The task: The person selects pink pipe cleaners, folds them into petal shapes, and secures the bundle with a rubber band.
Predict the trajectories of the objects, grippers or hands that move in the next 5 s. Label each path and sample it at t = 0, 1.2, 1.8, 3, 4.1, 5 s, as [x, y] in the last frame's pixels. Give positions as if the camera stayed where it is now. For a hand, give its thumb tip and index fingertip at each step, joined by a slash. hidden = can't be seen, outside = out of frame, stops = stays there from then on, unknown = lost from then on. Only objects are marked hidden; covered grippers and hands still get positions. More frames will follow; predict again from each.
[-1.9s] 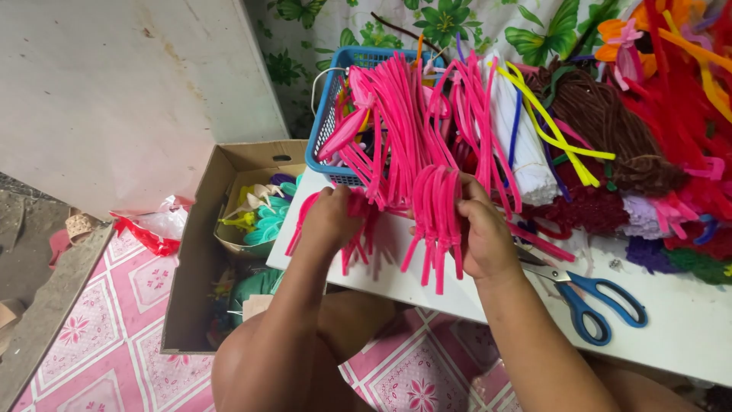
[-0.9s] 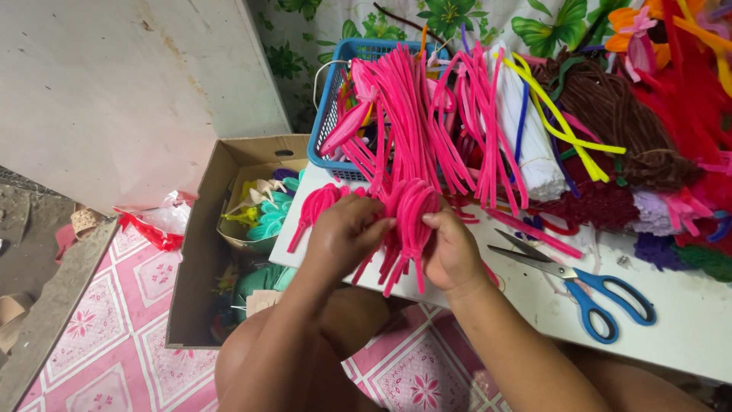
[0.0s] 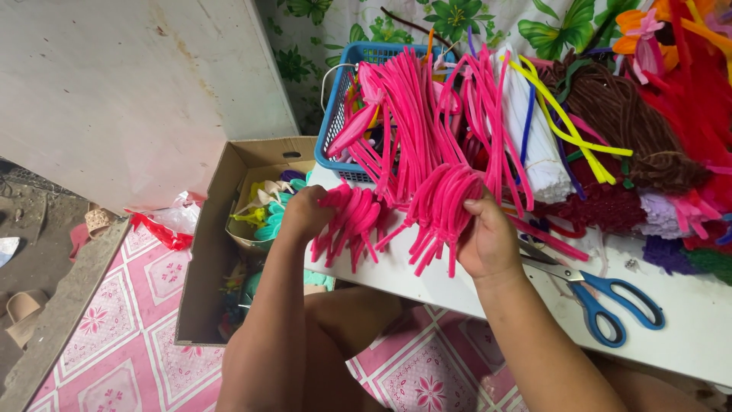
large bunch of pink pipe cleaner petals: [444, 206] [265, 140] [260, 197] [269, 221] stops
small bunch of pink pipe cleaner petals: [349, 220] [349, 220] [349, 220] [349, 220] [353, 215] [360, 230]
left hand: [333, 211]/[329, 198] [289, 166]/[239, 92] [257, 205]/[246, 177] [263, 191]/[267, 186] [356, 194]/[349, 176] [365, 206]/[367, 193]
right hand: [466, 201]/[464, 184] [285, 127]/[267, 94] [459, 219]/[438, 187] [409, 250]/[404, 249] [419, 252]/[413, 247] [400, 239]/[389, 218]

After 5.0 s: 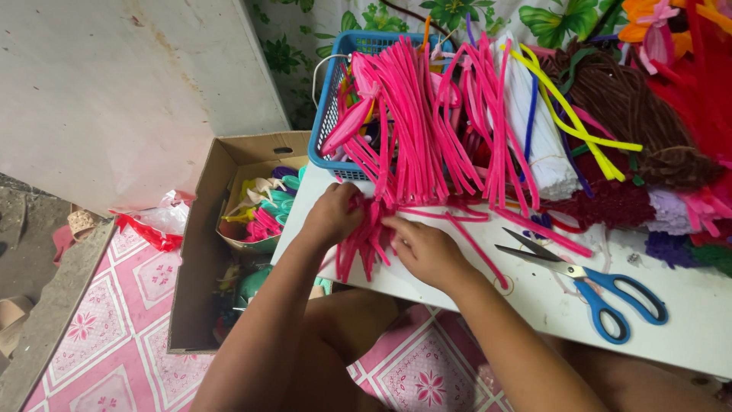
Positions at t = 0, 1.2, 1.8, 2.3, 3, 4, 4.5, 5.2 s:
small bunch of pink pipe cleaner petals: [355, 235] [343, 233] [328, 231] [327, 235] [334, 235] [330, 235] [311, 230] [334, 237]
pink pipe cleaner petal: [374, 229] [374, 229] [359, 207] [354, 210] [356, 214] [350, 220] [351, 207] [348, 206]
left hand: [359, 209]/[361, 194] [350, 202]/[354, 197] [338, 207]/[339, 197] [340, 215]/[351, 191] [345, 217]/[349, 201] [341, 215]/[340, 201] [322, 212]/[324, 192] [352, 229]/[356, 197]
right hand: [397, 244]/[385, 221] [395, 229]/[395, 212] [366, 240]/[376, 221] [367, 232]/[372, 226] [365, 237]/[363, 225] [383, 237]/[374, 222] [361, 249]/[359, 223] [361, 210]/[361, 215]

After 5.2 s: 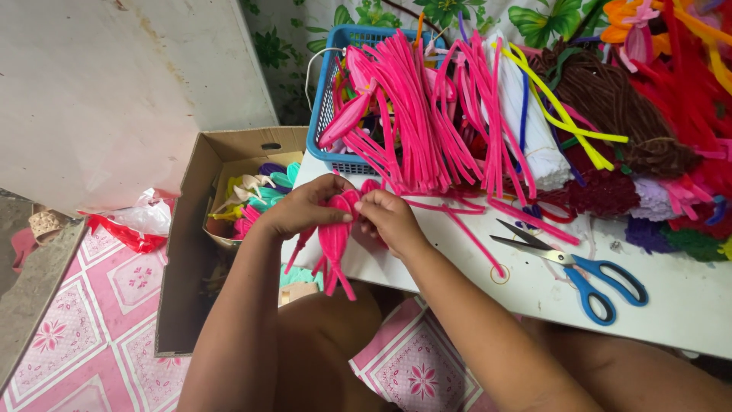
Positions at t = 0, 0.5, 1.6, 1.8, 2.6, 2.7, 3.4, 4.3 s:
small bunch of pink pipe cleaner petals: [333, 231] [282, 219] [294, 211] [296, 210] [311, 202] [323, 205] [330, 203] hidden
left hand: [352, 222]/[354, 190] [297, 197]/[296, 187] [309, 182]/[313, 177] [309, 180]/[309, 175] [319, 161]/[315, 161] [331, 163]/[327, 162] [326, 147]/[332, 145] [291, 210]/[297, 201]
right hand: [358, 204]/[358, 209] [381, 197]/[380, 205] [364, 220]/[369, 222] [369, 217]/[381, 215] [348, 222]/[357, 217] [342, 228]/[346, 223] [329, 228]/[335, 240] [517, 245]/[511, 246]

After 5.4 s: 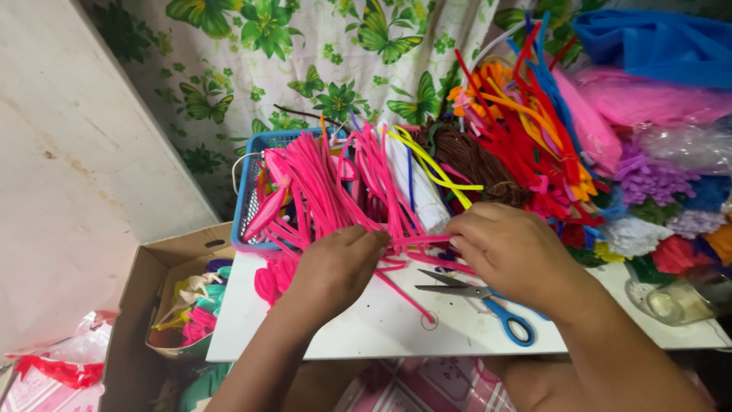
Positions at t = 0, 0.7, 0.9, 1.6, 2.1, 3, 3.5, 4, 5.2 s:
long pink pipe cleaner: [417, 240] [400, 233] [383, 169] [342, 222] [316, 232] [337, 268] [344, 267] [369, 282] [373, 274]
short pink pipe cleaner: [405, 295] [405, 295] [405, 295] [405, 295] hidden hidden [387, 281] [375, 263] [375, 275]
left hand: [380, 252]/[388, 238] [284, 255]/[298, 245] [304, 248]/[306, 233] [372, 264]/[369, 263] [370, 263]/[368, 263] [281, 239]/[295, 239] [331, 255]/[334, 251] [354, 268]/[357, 264] [367, 266]/[365, 264]
right hand: [454, 238]/[449, 231] [507, 226]/[506, 221] [489, 207]/[481, 195] [384, 269]/[382, 268] [384, 273]/[380, 280] [390, 293]/[392, 305] [402, 293]/[407, 289] [392, 281]/[390, 273] [380, 285]/[378, 287]

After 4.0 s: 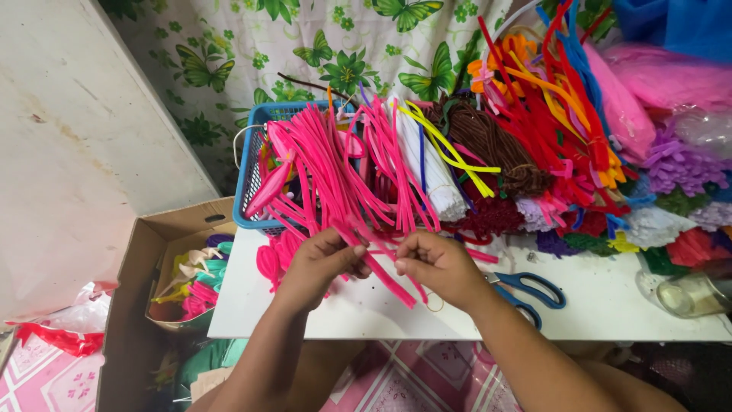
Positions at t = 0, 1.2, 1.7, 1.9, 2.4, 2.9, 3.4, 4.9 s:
long pink pipe cleaner: [375, 265] [380, 258] [399, 299] [403, 309] [405, 292] [382, 264] [374, 255] [336, 265]
short pink pipe cleaner: [383, 246] [381, 261] [394, 297] [398, 307] [398, 290] [376, 264] [366, 257] hidden
left hand: [361, 251]/[364, 246] [375, 248]/[373, 247] [392, 298]/[391, 297] [397, 312]/[395, 313] [394, 297]/[395, 299] [378, 246]/[379, 248] [376, 237]/[376, 247] [346, 259]/[357, 271]
right hand: [399, 265]/[398, 256] [388, 269]/[385, 270] [408, 301]/[416, 301] [408, 309]/[417, 310] [413, 291]/[418, 291] [385, 254]/[393, 261] [364, 274]/[365, 287] [324, 151]/[328, 153]

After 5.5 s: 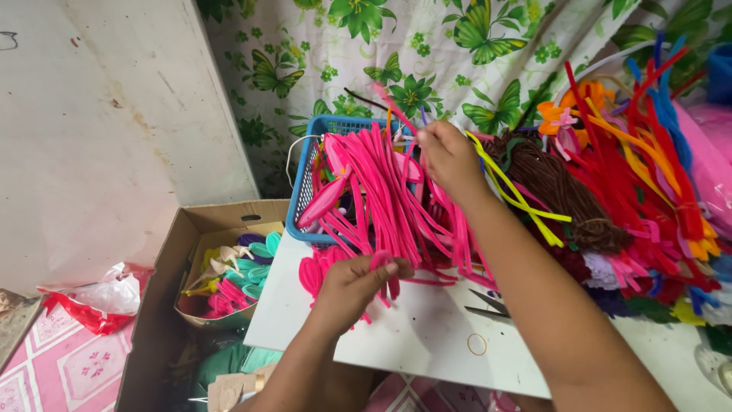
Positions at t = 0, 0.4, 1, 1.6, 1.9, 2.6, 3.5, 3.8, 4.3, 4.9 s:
long pink pipe cleaner: [385, 271] [380, 270] [393, 274] [358, 262] [422, 308] [433, 326] [451, 391] [447, 387] [446, 393] [434, 396]
long pink pipe cleaner: [409, 124] [427, 290] [416, 294] [465, 284] [444, 366] [446, 380] [464, 379] [454, 388] [462, 374] [445, 377]
left hand: [396, 267]/[397, 291] [390, 267]/[397, 289] [395, 283]/[415, 268] [352, 266]/[356, 279] [421, 312]/[410, 318] [424, 334]/[412, 340] [472, 401]/outside [445, 403]/[424, 402] [465, 377]/[466, 382] [444, 380]/[447, 382]
right hand: [420, 140]/[420, 150] [458, 314]/[453, 319] [431, 311]/[428, 311] [569, 291]/[547, 279] [446, 285]/[429, 268] [434, 292]/[414, 293] [473, 380]/[473, 372] [465, 386]/[471, 382] [478, 381]/[489, 379] [468, 374]/[467, 372]

